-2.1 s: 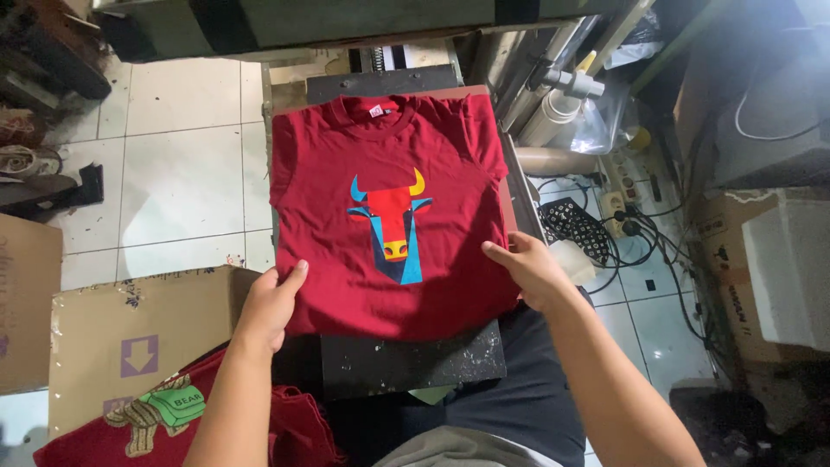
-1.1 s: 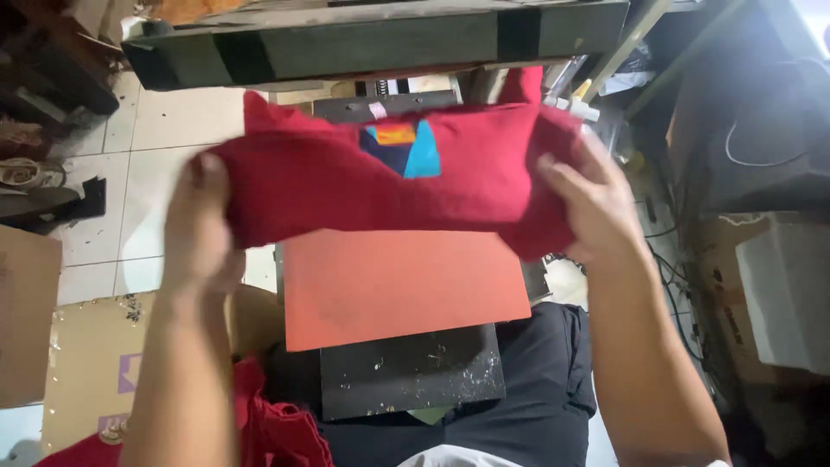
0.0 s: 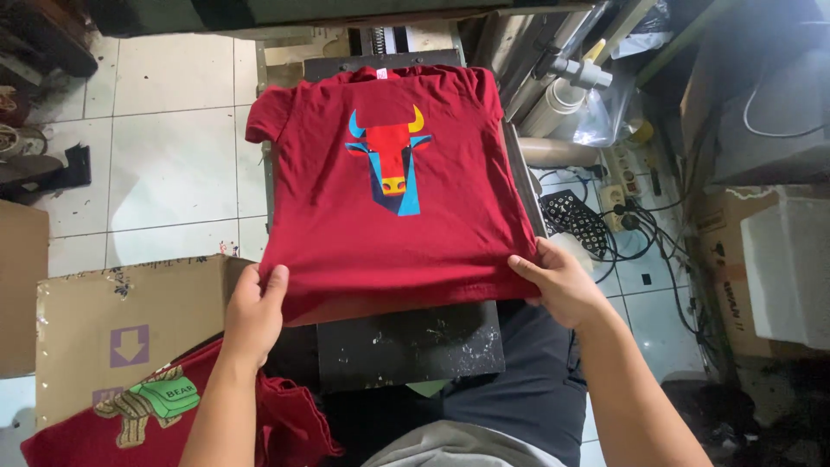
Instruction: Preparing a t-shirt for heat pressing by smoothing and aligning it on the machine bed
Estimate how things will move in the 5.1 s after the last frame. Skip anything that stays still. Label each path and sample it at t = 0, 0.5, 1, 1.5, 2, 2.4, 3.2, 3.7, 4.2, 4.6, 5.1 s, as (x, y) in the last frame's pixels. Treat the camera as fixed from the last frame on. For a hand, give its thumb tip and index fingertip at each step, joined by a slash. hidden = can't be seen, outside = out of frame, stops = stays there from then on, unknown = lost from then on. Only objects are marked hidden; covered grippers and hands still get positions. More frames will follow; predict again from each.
red t-shirt with colorful bull print: (392, 188) (396, 197) (395, 196) (392, 202) (389, 196) (391, 192) (386, 136) (388, 119) (383, 117) (382, 103) hidden
sliding heat press bed with reddish pad: (394, 210) (394, 210) (394, 210) (394, 210) (394, 210) (396, 210) (390, 148) (392, 130) (387, 130) (387, 123) hidden
left hand: (282, 266)/(280, 271) (298, 293)/(281, 301) (291, 304)/(278, 325) (288, 304)/(255, 292) (368, 283)/(355, 241) (340, 326)/(345, 284) (349, 257)/(334, 219) (347, 239)/(334, 203) (346, 215)/(325, 182) (376, 228)/(359, 187) (366, 67)/(350, 4)
right hand: (504, 255)/(508, 254) (509, 288)/(526, 293) (513, 301)/(541, 302) (510, 281)/(533, 280) (453, 273)/(462, 229) (468, 307)/(465, 271) (459, 242)/(465, 212) (455, 226)/(463, 195) (452, 205)/(460, 168) (435, 210)/(438, 176) (409, 52)/outside

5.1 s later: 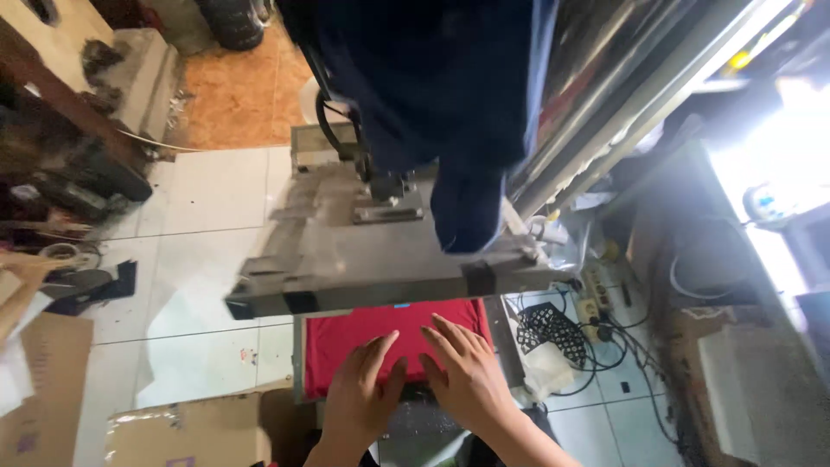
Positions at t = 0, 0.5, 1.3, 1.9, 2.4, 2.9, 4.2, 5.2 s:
heat press upper platen with cloth-wrapped handle: (392, 233) (404, 205) (412, 232) (407, 301) (412, 328) stops
left hand: (404, 365)/(396, 333) (400, 79)/outside outside (427, 353)/(415, 292) (420, 459)/(426, 407) (415, 460)/(412, 431) stops
right hand: (424, 358)/(420, 329) (420, 116)/(416, 46) (423, 60)/outside (454, 341)/(430, 286) (447, 447)/(445, 424) (443, 449)/(436, 421) stops

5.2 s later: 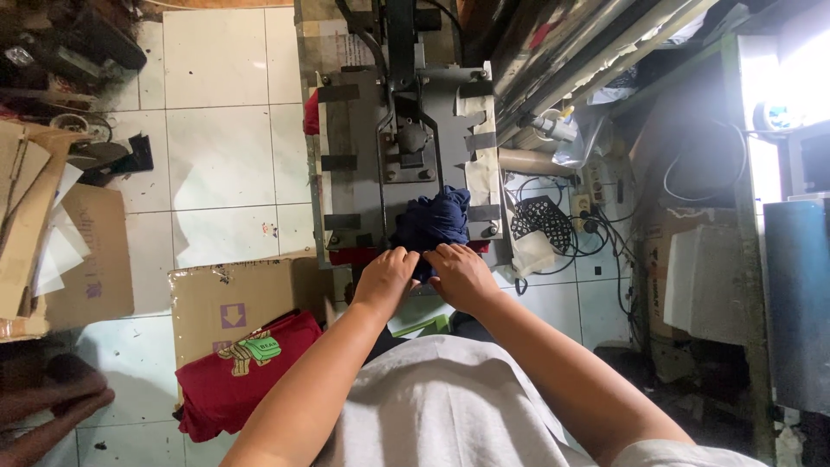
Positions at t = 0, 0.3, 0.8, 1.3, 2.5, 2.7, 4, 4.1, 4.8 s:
red t-shirt with colorful bull print: (350, 256) (350, 256) (350, 256) (350, 256) (350, 256) (350, 256) (406, 210) (406, 220) (410, 232)
heat press upper platen with cloth-wrapped handle: (410, 171) (409, 169) (410, 144) (419, 90) (399, 107) stops
sliding heat press bed with reddish pad: (466, 371) (466, 371) (466, 371) (466, 371) (466, 371) (466, 371) (414, 257) stops
left hand: (413, 287)/(410, 266) (416, 278)/(416, 256) (442, 193)/(417, 129) outside (383, 214)/(381, 193) (394, 249)/(398, 240) (353, 279)/(340, 286) (351, 288)/(345, 295) (405, 273)/(402, 248)
right hand: (431, 284)/(429, 259) (433, 286)/(431, 257) (461, 194)/(457, 130) outside (519, 197)/(517, 178) (482, 228)/(476, 213) (471, 258)/(488, 252) (475, 266)/(488, 260) (413, 276)/(416, 250)

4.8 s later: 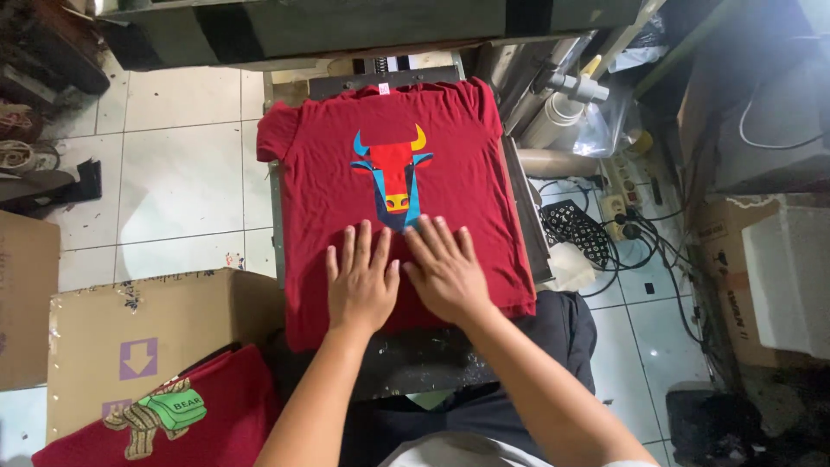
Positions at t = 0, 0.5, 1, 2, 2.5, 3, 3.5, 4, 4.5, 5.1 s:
red t-shirt with colorful bull print: (396, 208) (396, 208) (396, 212) (398, 204) (404, 229) (408, 232) (416, 184) (410, 253) (405, 252) (410, 263)
left hand: (394, 265)/(387, 229) (372, 283)/(362, 249) (302, 220)/(284, 214) (313, 226)/(307, 230) (296, 257)/(293, 253) (263, 263)/(254, 256) (208, 214)/(147, 228) (294, 336)/(308, 325) (403, 332)/(402, 310) (396, 341)/(401, 337)
right hand: (405, 267)/(407, 230) (448, 271)/(446, 244) (500, 197)/(511, 188) (504, 200)/(508, 199) (519, 229)/(521, 227) (538, 229)/(547, 216) (614, 185)/(641, 181) (541, 301)/(534, 297) (436, 329)/(434, 301) (442, 330)/(452, 341)

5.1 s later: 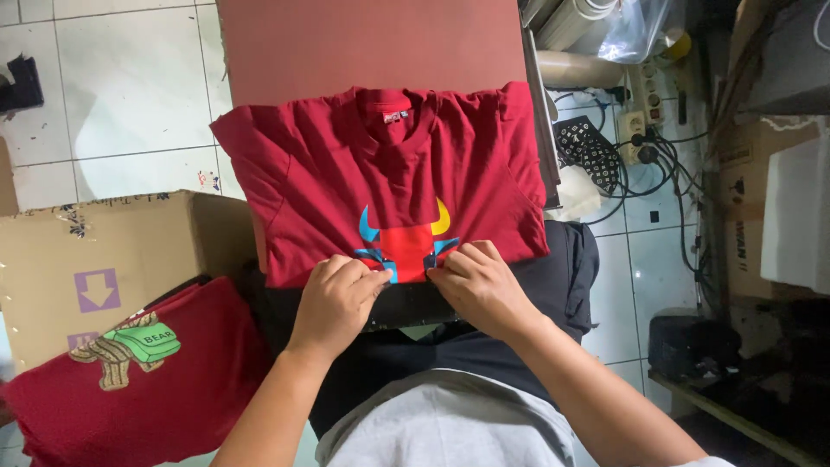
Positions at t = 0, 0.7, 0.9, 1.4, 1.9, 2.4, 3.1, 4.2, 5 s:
left hand: (381, 279)/(386, 276) (339, 307)/(338, 292) (382, 267)/(391, 257) (374, 158)/(362, 146) (374, 149)/(383, 125) (391, 146)/(390, 130) (391, 150)/(384, 139) (381, 150)/(372, 136) (381, 150)/(373, 135)
right hand: (433, 272)/(444, 283) (477, 285)/(478, 277) (435, 263)/(435, 248) (404, 165)/(408, 145) (394, 143)/(390, 132) (396, 149)/(391, 141) (393, 152)/(388, 136) stops

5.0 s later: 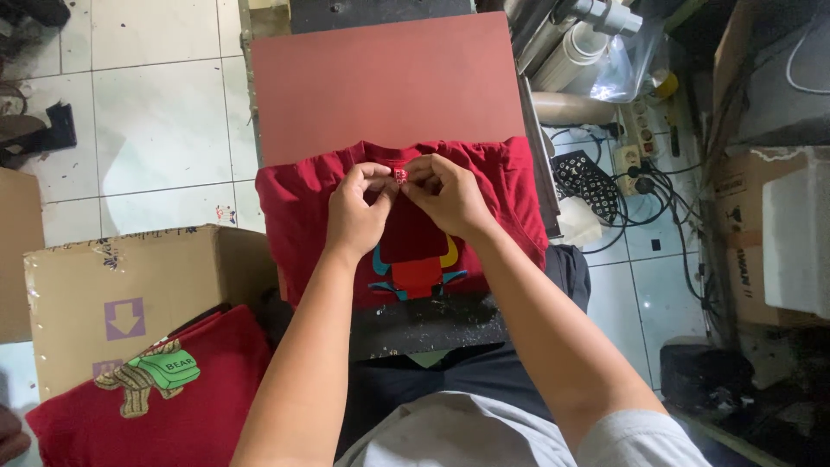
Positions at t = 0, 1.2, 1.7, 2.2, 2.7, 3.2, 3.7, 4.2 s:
left hand: (397, 187)/(391, 174) (397, 185)/(385, 178) (398, 187)/(387, 179) (372, 261)/(355, 220) (382, 267)/(360, 221) (379, 258)/(361, 218) (378, 271)/(360, 232) (383, 301)/(380, 265)
right hand: (406, 189)/(405, 169) (408, 192)/(405, 170) (409, 189)/(407, 170) (464, 238)/(463, 203) (454, 253)/(463, 207) (452, 250)/(460, 208) (453, 256)/(464, 211) (458, 285)/(456, 267)

